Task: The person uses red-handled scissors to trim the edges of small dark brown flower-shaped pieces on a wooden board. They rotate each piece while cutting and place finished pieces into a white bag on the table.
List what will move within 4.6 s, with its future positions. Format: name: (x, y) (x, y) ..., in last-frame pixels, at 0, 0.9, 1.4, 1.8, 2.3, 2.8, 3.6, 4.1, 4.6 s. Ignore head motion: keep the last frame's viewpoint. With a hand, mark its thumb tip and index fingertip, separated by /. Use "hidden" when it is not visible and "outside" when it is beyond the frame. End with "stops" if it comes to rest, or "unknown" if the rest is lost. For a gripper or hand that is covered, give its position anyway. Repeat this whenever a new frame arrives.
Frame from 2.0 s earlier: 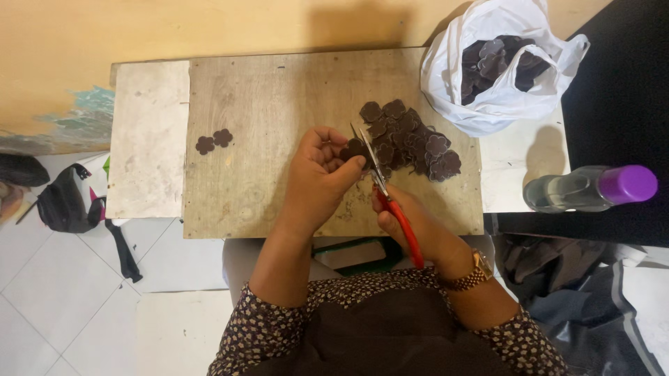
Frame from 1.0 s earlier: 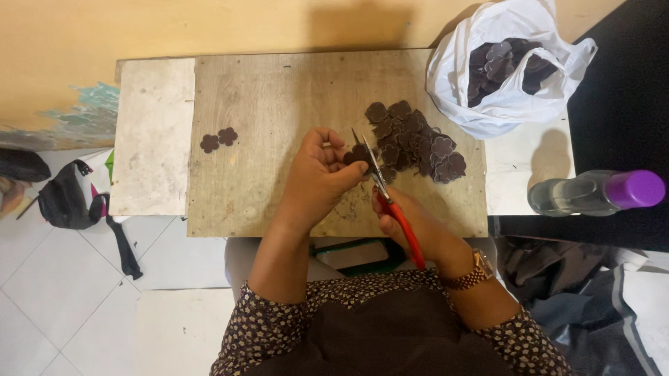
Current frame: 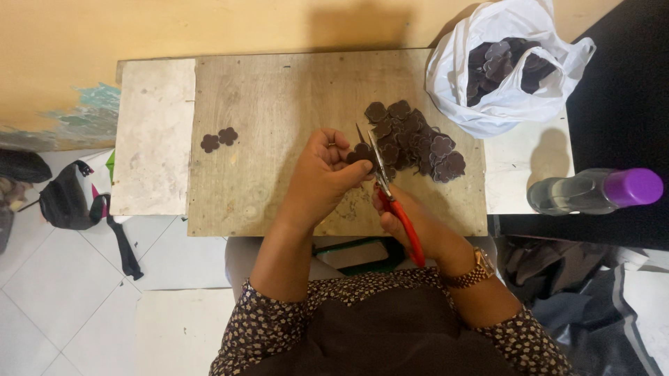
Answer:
red-handled scissors: (388, 194) (369, 222) (380, 250) (391, 259) (403, 287) (396, 288) (370, 97) (361, 93) (381, 168)
dark brown flower-shaped piece: (361, 155) (339, 182) (351, 211) (362, 220) (376, 254) (371, 258) (352, 76) (343, 72) (363, 145)
left hand: (364, 165)/(348, 145) (347, 192)/(336, 170) (356, 219)/(345, 197) (358, 230)/(348, 209) (379, 258)/(378, 252) (367, 260)/(366, 253) (344, 72)/(344, 67) (341, 66)/(342, 63) (360, 140)/(358, 132)
right hand: (384, 219)/(377, 211) (364, 249)/(363, 238) (374, 279)/(373, 257) (375, 289)/(376, 269) (401, 324)/(385, 295) (387, 323)/(381, 296) (359, 116)/(352, 118) (355, 109)/(349, 120) (372, 189)/(367, 184)

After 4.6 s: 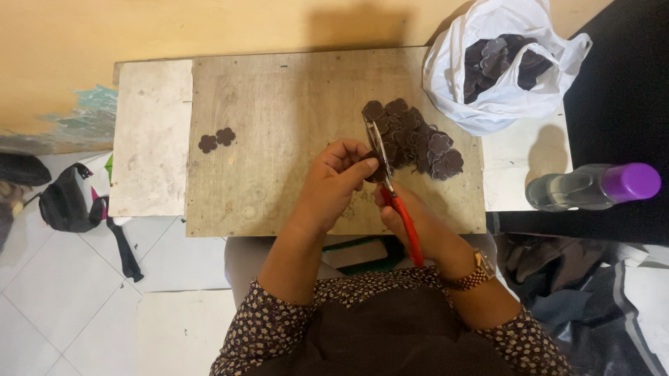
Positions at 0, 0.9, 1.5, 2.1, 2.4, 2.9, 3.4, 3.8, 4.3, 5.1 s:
red-handled scissors: (391, 191) (390, 191) (388, 203) (388, 207) (394, 199) (396, 184) (401, 182) (404, 180) (403, 181) (390, 185)
dark brown flower-shaped piece: (374, 169) (368, 166) (364, 177) (358, 180) (364, 170) (370, 155) (375, 153) (373, 152) (370, 153) (355, 159)
left hand: (371, 165)/(369, 158) (367, 153)/(368, 151) (362, 167)/(363, 167) (355, 167)/(356, 166) (362, 154)/(366, 155) (365, 140)/(368, 142) (370, 137)/(374, 138) (370, 136)/(374, 136) (367, 139)/(372, 138) (357, 147)/(360, 148)
right hand: (384, 213)/(378, 205) (384, 218)/(382, 211) (382, 227)/(384, 227) (379, 227)/(389, 227) (387, 227)/(391, 221) (388, 201)/(389, 206) (393, 195)/(395, 206) (396, 193)/(401, 205) (396, 193)/(401, 204) (383, 194)/(394, 204)

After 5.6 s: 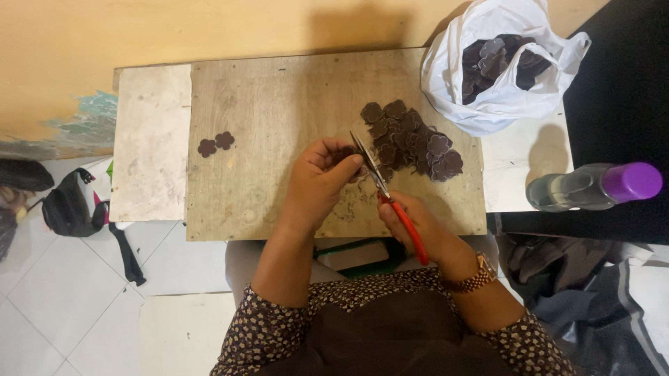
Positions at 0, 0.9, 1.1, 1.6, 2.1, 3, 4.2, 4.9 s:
red-handled scissors: (387, 197) (387, 220) (389, 220) (382, 234) (381, 236) (376, 245) (373, 256) (374, 254)
dark brown flower-shaped piece: (350, 160) (347, 180) (348, 182) (343, 194) (340, 198) (339, 208) (338, 218) (339, 214)
left hand: (356, 155)/(354, 149) (359, 185)/(349, 173) (358, 186)/(348, 174) (351, 200)/(340, 184) (348, 203)/(336, 191) (346, 213)/(333, 201) (346, 225)/(335, 211) (345, 221)/(334, 208)
right hand: (381, 206)/(383, 218) (378, 231)/(382, 238) (382, 232)/(382, 239) (375, 249)/(381, 253) (373, 250)/(379, 255) (367, 262)/(374, 264) (364, 278)/(372, 271) (364, 278)/(371, 270)

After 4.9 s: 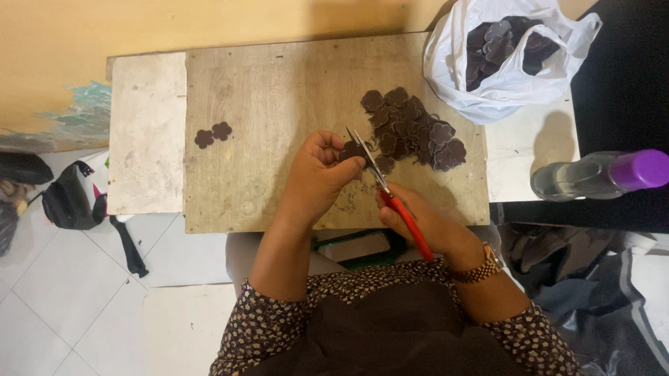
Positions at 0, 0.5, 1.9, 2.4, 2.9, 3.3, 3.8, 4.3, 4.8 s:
red-handled scissors: (388, 193) (386, 197) (381, 210) (388, 212) (385, 216) (386, 220) (387, 221) (385, 215) (388, 212)
dark brown flower-shaped piece: (352, 153) (350, 156) (350, 172) (359, 177) (355, 181) (355, 182) (354, 182) (352, 176) (359, 174)
left hand: (359, 160)/(348, 148) (356, 162)/(345, 150) (354, 179)/(341, 164) (363, 183)/(359, 177) (359, 188)/(353, 180) (359, 190)/(353, 177) (359, 189)/(345, 172) (357, 182)/(343, 168) (363, 181)/(357, 167)
right hand: (379, 214)/(384, 213) (380, 216)/(385, 218) (374, 237)/(378, 226) (384, 243)/(377, 224) (380, 248)/(380, 233) (381, 253)/(379, 235) (386, 255)/(380, 237) (381, 247)/(385, 233) (384, 243)/(370, 214)

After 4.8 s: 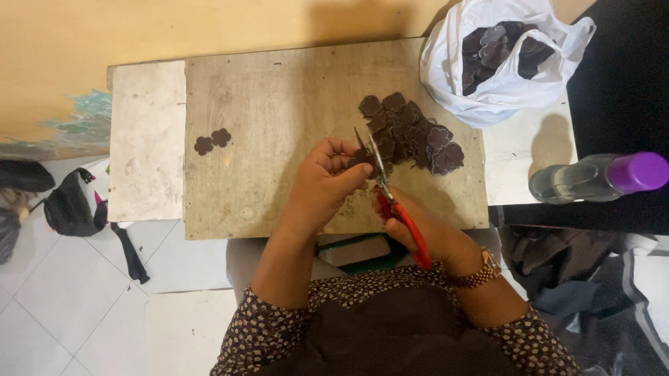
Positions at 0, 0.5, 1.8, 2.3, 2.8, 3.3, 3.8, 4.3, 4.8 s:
dark brown flower-shaped piece: (362, 161) (366, 168) (367, 170) (366, 170) (363, 169) (363, 169) (360, 172) (356, 173) (354, 173)
left hand: (365, 168)/(359, 155) (366, 169)/(363, 163) (365, 168)/(364, 159) (360, 163)/(363, 160) (358, 163)/(358, 159) (357, 159)/(359, 156) (355, 163)/(356, 159) (352, 161)/(352, 161) (348, 160)/(351, 159)
right hand: (386, 228)/(372, 203) (387, 225)/(373, 206) (384, 221)/(375, 210) (378, 214)/(379, 213) (381, 222)/(370, 208) (382, 214)/(382, 218) (380, 215)/(383, 218) (375, 213)/(378, 218) (375, 211)/(381, 219)

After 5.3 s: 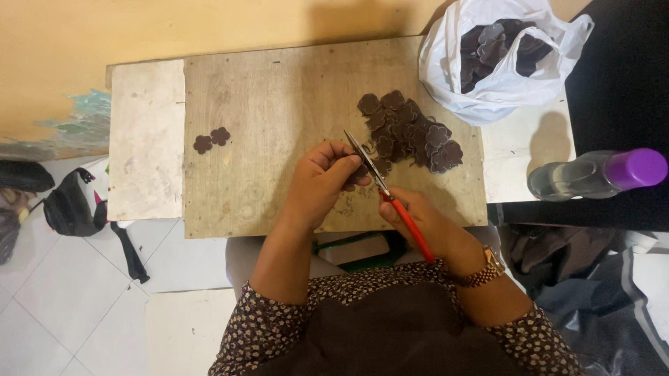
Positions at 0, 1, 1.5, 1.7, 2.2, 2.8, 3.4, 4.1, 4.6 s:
dark brown flower-shaped piece: (355, 170) (348, 160) (348, 153) (349, 155) (356, 150) stops
left hand: (352, 157)/(356, 157) (355, 156)/(356, 155) (357, 150)/(362, 151) (357, 156)/(362, 151) (363, 157)/(348, 141) (364, 147)/(349, 139) stops
right hand: (381, 206)/(389, 216) (383, 204)/(392, 219) (382, 209)/(388, 210) (379, 214)/(384, 208) (384, 216)/(379, 206) stops

